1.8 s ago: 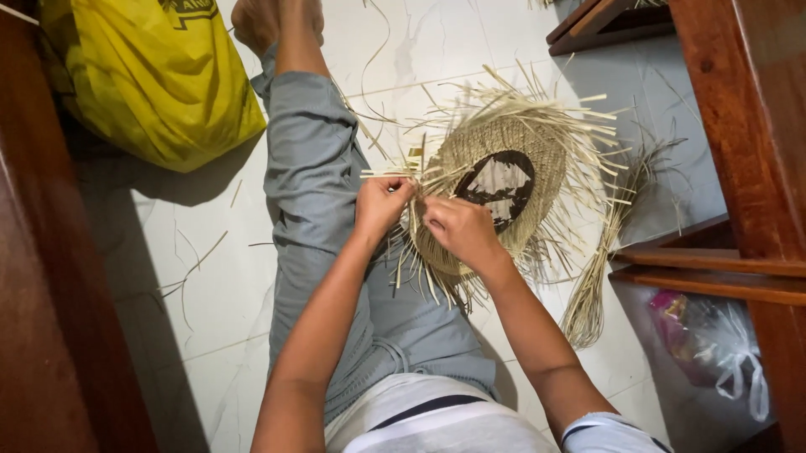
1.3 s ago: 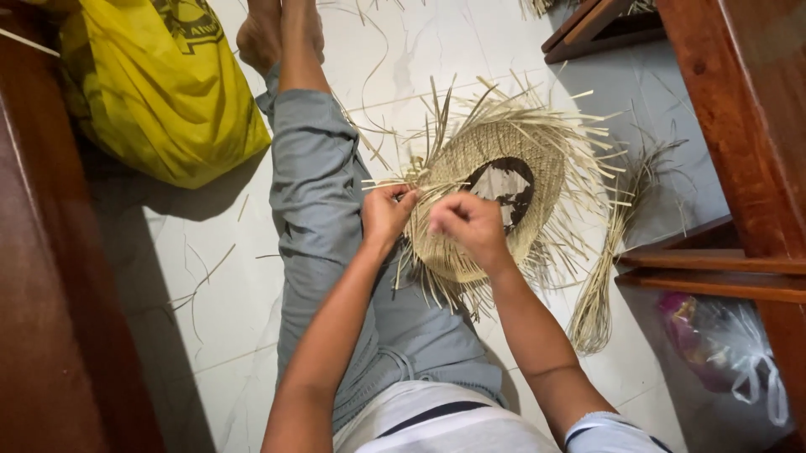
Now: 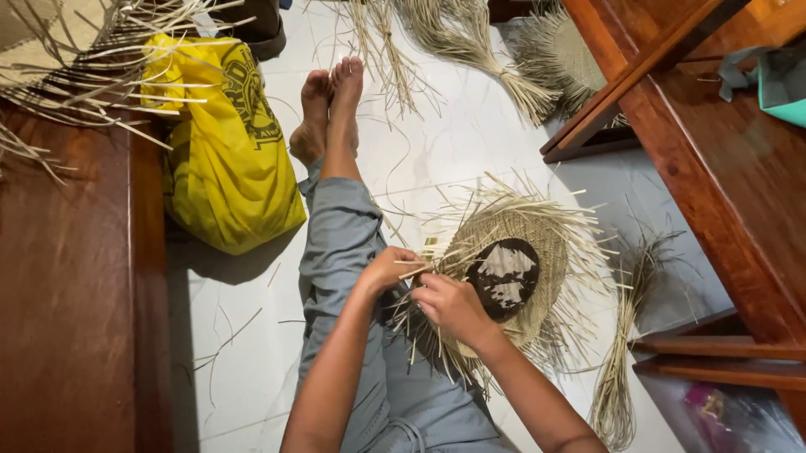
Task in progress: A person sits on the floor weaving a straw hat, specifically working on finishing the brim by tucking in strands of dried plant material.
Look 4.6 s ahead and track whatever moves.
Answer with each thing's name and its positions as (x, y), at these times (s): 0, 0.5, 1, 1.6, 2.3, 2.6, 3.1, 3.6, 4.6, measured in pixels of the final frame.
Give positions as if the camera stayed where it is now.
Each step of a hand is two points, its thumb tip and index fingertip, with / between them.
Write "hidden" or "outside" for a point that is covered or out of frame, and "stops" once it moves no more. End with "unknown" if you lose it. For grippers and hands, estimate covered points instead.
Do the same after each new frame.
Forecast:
left hand: (422, 267)/(420, 271) (423, 268)/(419, 271) (424, 268)/(423, 267) (423, 266)/(425, 262) (423, 263)/(425, 260) (424, 263)/(424, 263) (423, 264)/(427, 256) stops
right hand: (420, 297)/(415, 296) (428, 280)/(436, 278) (441, 262)/(445, 263) (430, 260)/(429, 256) (437, 259)/(429, 257) (428, 254)/(429, 248) (431, 261)/(428, 253) (439, 273)/(431, 267) (433, 257)/(437, 253)

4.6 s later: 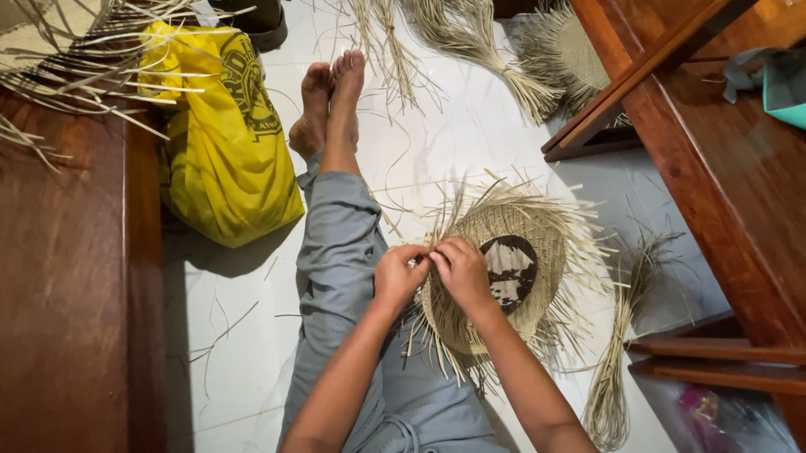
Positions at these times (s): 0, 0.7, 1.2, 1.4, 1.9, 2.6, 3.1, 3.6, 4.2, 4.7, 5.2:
unfinished straw hat with dark patterned crown: (499, 273) (496, 272) (497, 275) (496, 273) (491, 273) (486, 262) stops
left hand: (428, 260)/(429, 254) (427, 262)/(427, 262) (428, 263)/(424, 254) (425, 256)/(422, 259) (412, 265)/(412, 267) (408, 266)/(409, 265) (405, 267)/(406, 267) (408, 268)/(407, 268) (403, 268)/(406, 268) (405, 269)/(406, 270) (410, 271)/(408, 270)
right hand: (433, 254)/(437, 250) (438, 264)/(433, 275) (436, 260)/(432, 254) (431, 268)/(428, 264) (430, 284)/(422, 260) (429, 262)/(432, 261) (428, 259)/(434, 258) (429, 257)/(435, 255) (433, 256)/(433, 251) (430, 261)/(435, 259) (446, 245)/(452, 246)

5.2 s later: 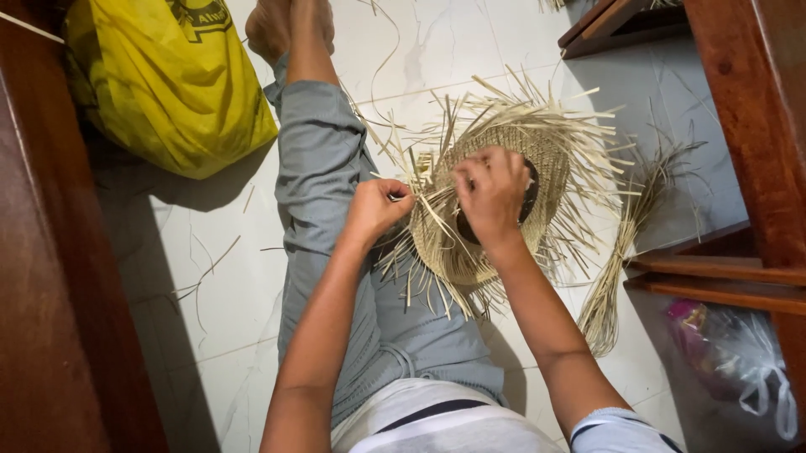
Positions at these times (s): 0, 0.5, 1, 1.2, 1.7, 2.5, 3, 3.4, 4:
right hand: (454, 171)/(460, 172) (419, 201)/(420, 190) (419, 202)/(417, 198) (421, 197)/(419, 200) (417, 169)/(423, 161) (426, 194)/(429, 188) (429, 199)/(427, 198) (424, 177)/(425, 180) (428, 189)/(431, 182)

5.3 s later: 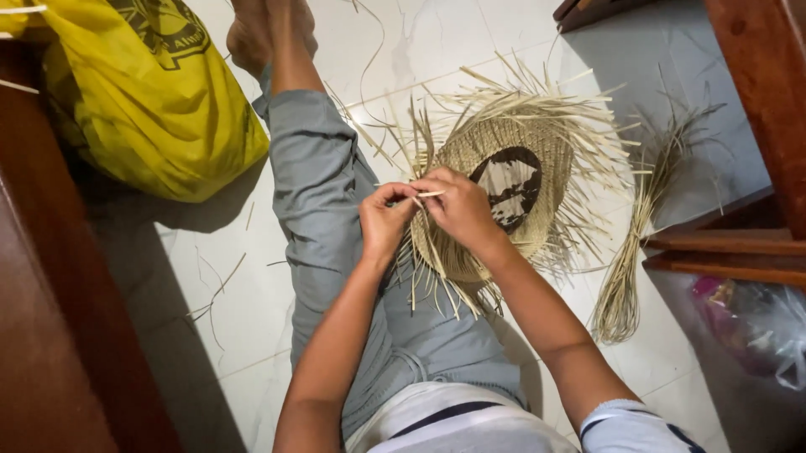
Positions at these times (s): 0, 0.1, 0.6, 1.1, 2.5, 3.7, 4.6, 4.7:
unfinished straw hat with dark patterned crown: (496, 191) (499, 195) (512, 197) stops
right hand: (428, 195)/(419, 187) (429, 198)/(425, 191) (422, 232)/(416, 228) (436, 197)/(444, 197) (432, 202)/(429, 201) (432, 199)/(436, 191) (421, 177)/(424, 178) (415, 170)/(418, 176)

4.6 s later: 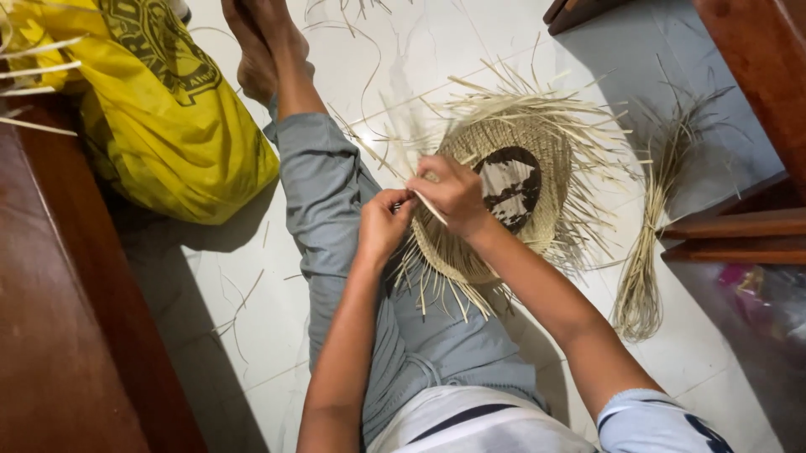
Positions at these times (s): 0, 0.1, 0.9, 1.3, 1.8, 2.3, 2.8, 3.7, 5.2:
right hand: (410, 184)/(414, 184) (404, 178)/(408, 183) (422, 216)/(420, 207) (421, 198)/(416, 191) (408, 225)/(407, 226) (417, 216)/(425, 208) (431, 202)/(438, 205) (414, 199)/(418, 191) (423, 197)/(428, 194)

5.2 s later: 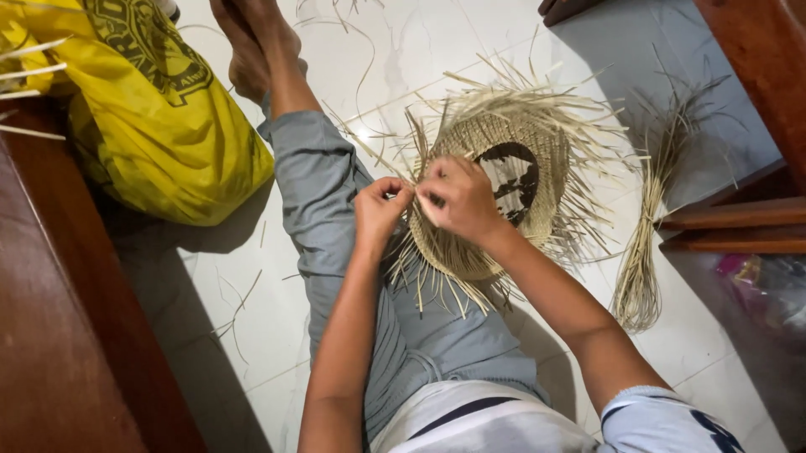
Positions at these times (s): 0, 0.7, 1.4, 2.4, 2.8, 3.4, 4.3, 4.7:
unfinished straw hat with dark patterned crown: (494, 190) (492, 192) (491, 195) (476, 190) (481, 189) (479, 194) stops
left hand: (408, 192)/(407, 192) (410, 190)/(404, 188) (399, 212)/(400, 212) (390, 207)/(393, 206) (392, 211)/(395, 203) (395, 203)/(396, 198) (393, 199)/(394, 194) (399, 202)/(396, 197)
right hand: (421, 193)/(426, 190) (423, 190)/(419, 190) (408, 222)/(421, 219) (448, 159)/(453, 155) (398, 197)/(400, 191) (400, 211)/(398, 209) (404, 204)/(401, 204) (391, 185)/(391, 187)

